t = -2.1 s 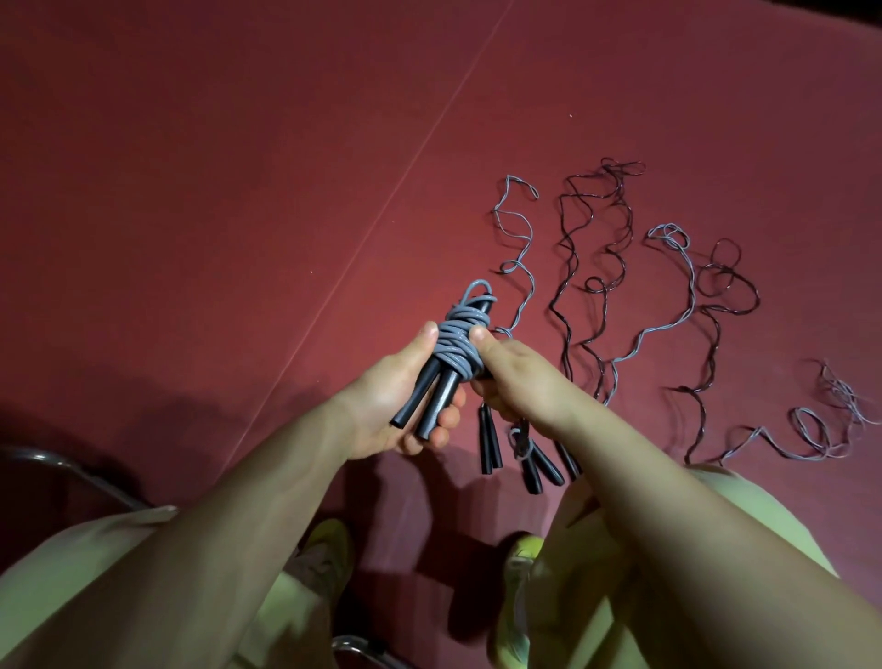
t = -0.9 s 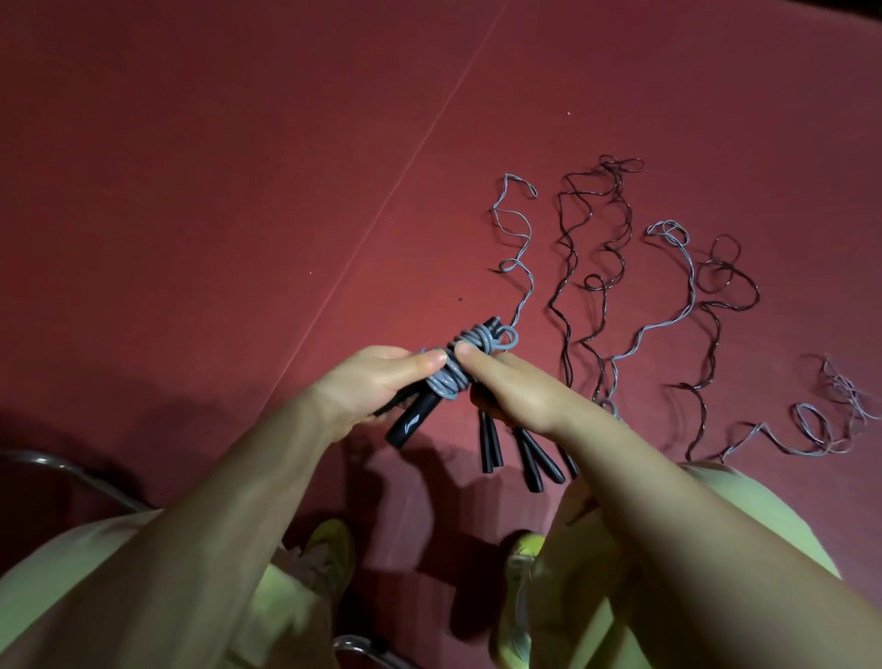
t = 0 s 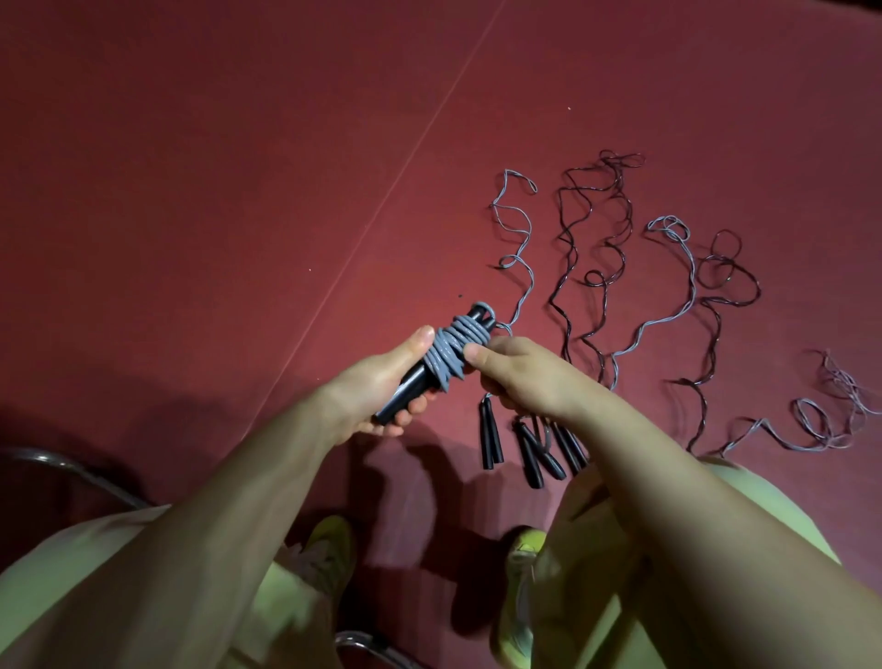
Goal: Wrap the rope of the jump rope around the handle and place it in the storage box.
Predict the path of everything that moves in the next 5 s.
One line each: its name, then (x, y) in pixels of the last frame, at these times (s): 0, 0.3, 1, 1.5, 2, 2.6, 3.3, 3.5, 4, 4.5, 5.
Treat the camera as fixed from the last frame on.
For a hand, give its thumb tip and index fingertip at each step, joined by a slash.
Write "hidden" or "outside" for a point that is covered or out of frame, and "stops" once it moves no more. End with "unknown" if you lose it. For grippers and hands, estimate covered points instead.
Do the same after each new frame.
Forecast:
gray jump rope with black handles: (444, 359) (442, 359) (431, 357) (418, 353) (418, 358) (439, 377) (440, 384) (439, 391) (442, 399) (459, 422) (480, 410)
left hand: (431, 323)/(440, 393) (444, 342)/(445, 371) (442, 379)/(447, 349) (439, 364)/(421, 339) (457, 380)/(432, 363) (452, 377)/(451, 361) (467, 403)/(455, 326) (458, 412)/(465, 338) (455, 423)/(462, 344) (478, 441)/(476, 354) (515, 431)/(494, 353)
right hand: (463, 342)/(476, 373) (461, 347)/(488, 366) (473, 396)/(447, 344) (489, 337)/(495, 350) (484, 325)/(470, 326) (474, 325)/(484, 320) (465, 352)/(490, 354) (464, 357)/(486, 360) (466, 360)/(477, 350) (477, 350)/(502, 361) (511, 360)/(530, 366)

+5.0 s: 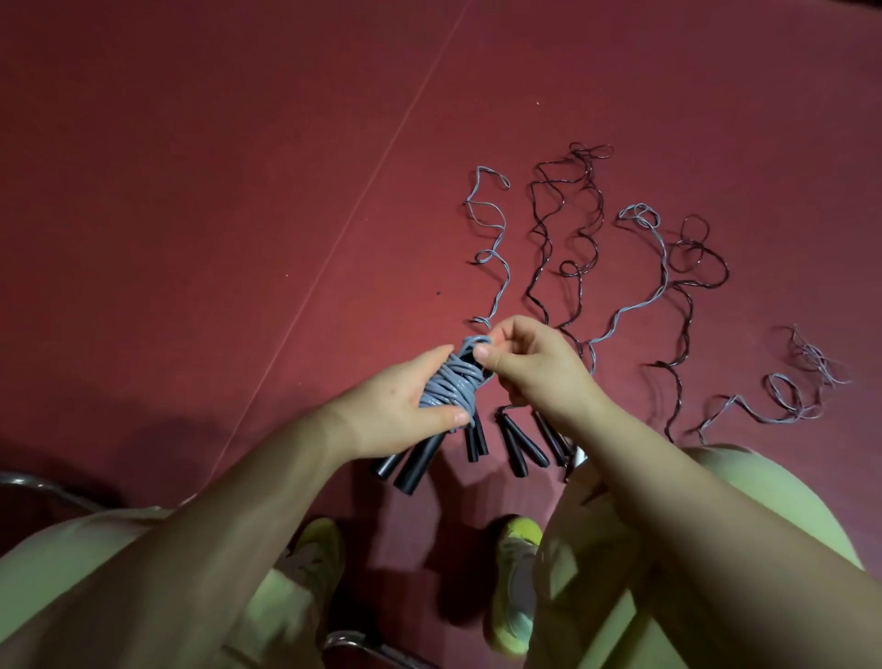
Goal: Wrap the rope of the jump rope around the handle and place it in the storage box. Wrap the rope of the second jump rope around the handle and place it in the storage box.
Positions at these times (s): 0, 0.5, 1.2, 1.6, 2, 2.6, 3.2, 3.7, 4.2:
gray jump rope with black handles: (444, 397) (771, 368) outside outside hidden hidden hidden hidden hidden
gray jump rope with black handles: (475, 433) (475, 433) (475, 433) (475, 433) (475, 433) (475, 433) (461, 397) (451, 408) (460, 373)
left hand: (476, 415)/(457, 342) (800, 356)/(801, 336) outside/(835, 645) (796, 644)/(756, 617) (865, 571)/(799, 532) (501, 369)/(499, 370) (432, 405)/(451, 412) (418, 407)/(430, 416) (465, 404)/(466, 425)
right hand: (471, 347)/(489, 352) outside/(804, 384) outside outside (796, 613)/(805, 634) (545, 367)/(551, 369) (452, 400)/(460, 412) (448, 418)/(452, 419) (474, 365)/(470, 384)

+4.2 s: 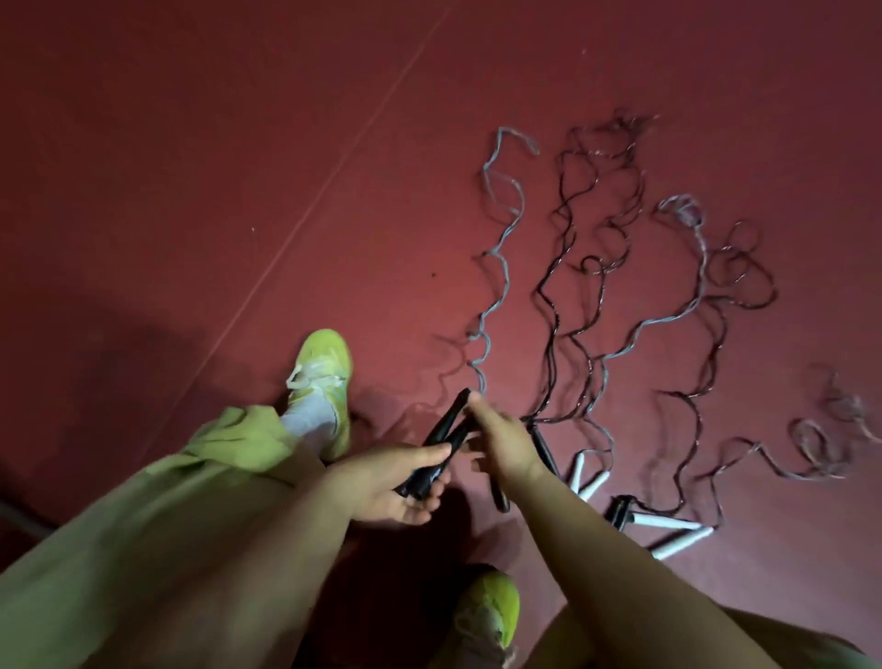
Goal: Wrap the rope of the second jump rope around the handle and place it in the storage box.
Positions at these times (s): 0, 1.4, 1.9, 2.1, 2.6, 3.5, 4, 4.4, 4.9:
gray jump rope with black handles: (444, 439) (369, 438) (405, 444) (440, 511) (394, 453) (400, 420) (449, 458) (438, 473) (419, 435)
left hand: (448, 448)/(445, 481) (434, 437)/(457, 408) (443, 491)/(442, 472) (492, 573)/(516, 538) (467, 457)/(473, 391) (435, 372)/(429, 427) (464, 458)/(440, 497) (488, 459)/(465, 503) (448, 403)/(472, 473)
right hand: (467, 394)/(458, 416) (514, 355)/(475, 454) (445, 463)/(419, 468) (436, 436)/(470, 433) (463, 400)/(447, 403) (447, 363)/(475, 434) (483, 440)/(492, 455) (480, 354)/(462, 424) (477, 358)/(491, 415)

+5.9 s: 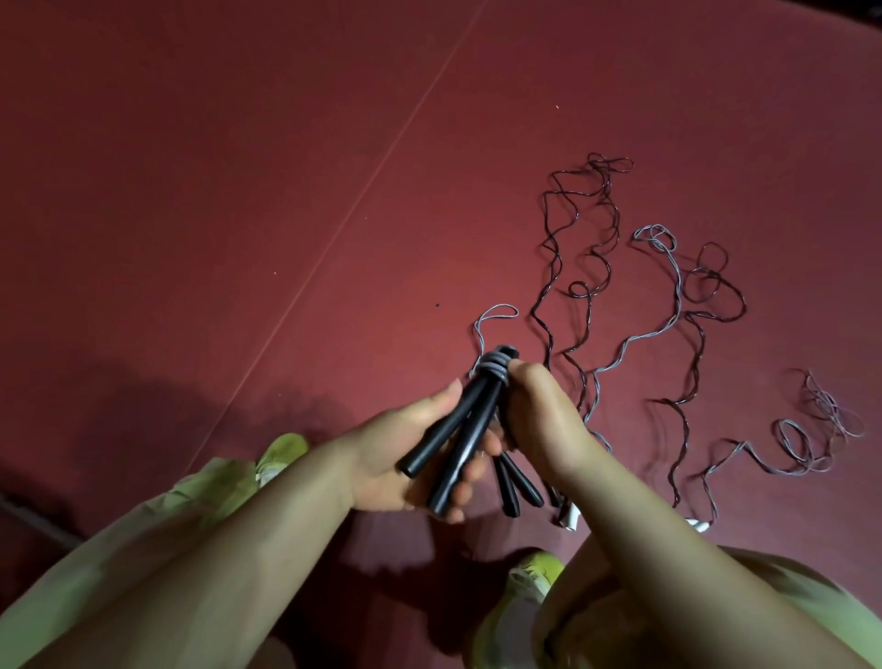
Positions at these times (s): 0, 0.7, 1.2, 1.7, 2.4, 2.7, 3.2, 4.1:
gray jump rope with black handles: (471, 408) (462, 392) (476, 404) (468, 393) (457, 394) (468, 404) (457, 390) (475, 391)
left hand: (461, 379)/(496, 454) (451, 391)/(423, 427) (465, 387)/(475, 459) (448, 380)/(462, 449) (461, 406)/(425, 393) (454, 374)/(470, 436) (442, 369)/(446, 430) (459, 385)/(488, 457)
right hand: (495, 360)/(484, 403) (481, 368)/(462, 424) (491, 373)/(476, 387) (495, 366)/(482, 405) (487, 366)/(488, 421) (492, 375)/(494, 405) (492, 370)/(493, 422) (497, 377)/(498, 410)

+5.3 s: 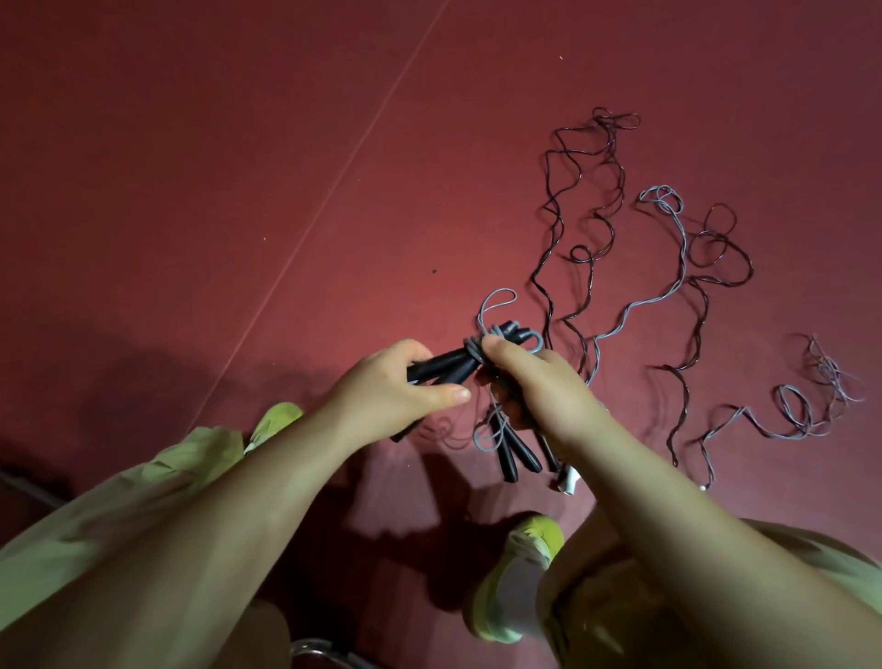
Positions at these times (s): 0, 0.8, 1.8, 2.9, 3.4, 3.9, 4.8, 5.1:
left hand: (467, 389)/(434, 378) (443, 342)/(466, 415) (467, 401)/(427, 379) (455, 344)/(458, 393) (468, 388)/(440, 377) (440, 330)/(503, 418) (459, 349)/(438, 391) (470, 376)/(443, 369)
right hand: (480, 338)/(479, 384) (494, 330)/(477, 371) (482, 340)/(483, 388) (482, 342)/(493, 396) (485, 339)/(478, 381) (506, 339)/(494, 368) (489, 332)/(487, 398) (485, 332)/(477, 392)

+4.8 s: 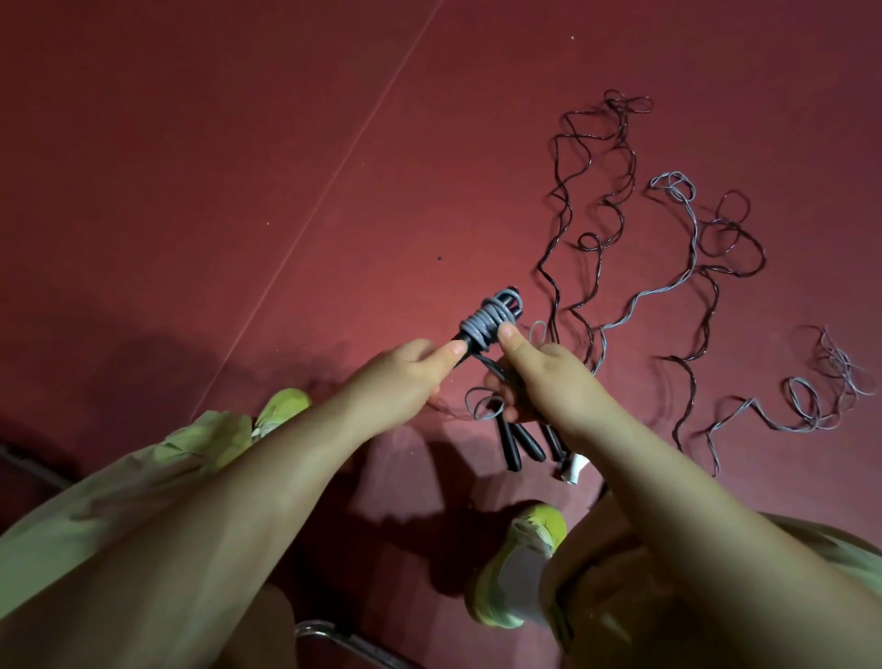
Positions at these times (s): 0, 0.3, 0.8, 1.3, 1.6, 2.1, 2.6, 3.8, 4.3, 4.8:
gray jump rope with black handles: (474, 335) (476, 347) (512, 337) (490, 353) (486, 349) (482, 339) (487, 355) (488, 334) (491, 356) (512, 353)
left hand: (465, 336)/(443, 378) (476, 363)/(448, 356) (455, 312)/(516, 409) (464, 345)/(484, 415) (462, 340)/(481, 409) (474, 348)/(446, 382) (489, 387)/(461, 375) (451, 324)/(472, 391) (480, 389)/(444, 371) (461, 325)/(525, 433)
right hand: (497, 319)/(494, 386) (493, 319)/(483, 380) (529, 323)/(492, 341) (501, 326)/(501, 388) (500, 320)/(511, 387) (502, 327)/(484, 389) (495, 329)/(495, 382) (515, 315)/(517, 383) (495, 328)/(491, 380) (521, 340)/(480, 373)

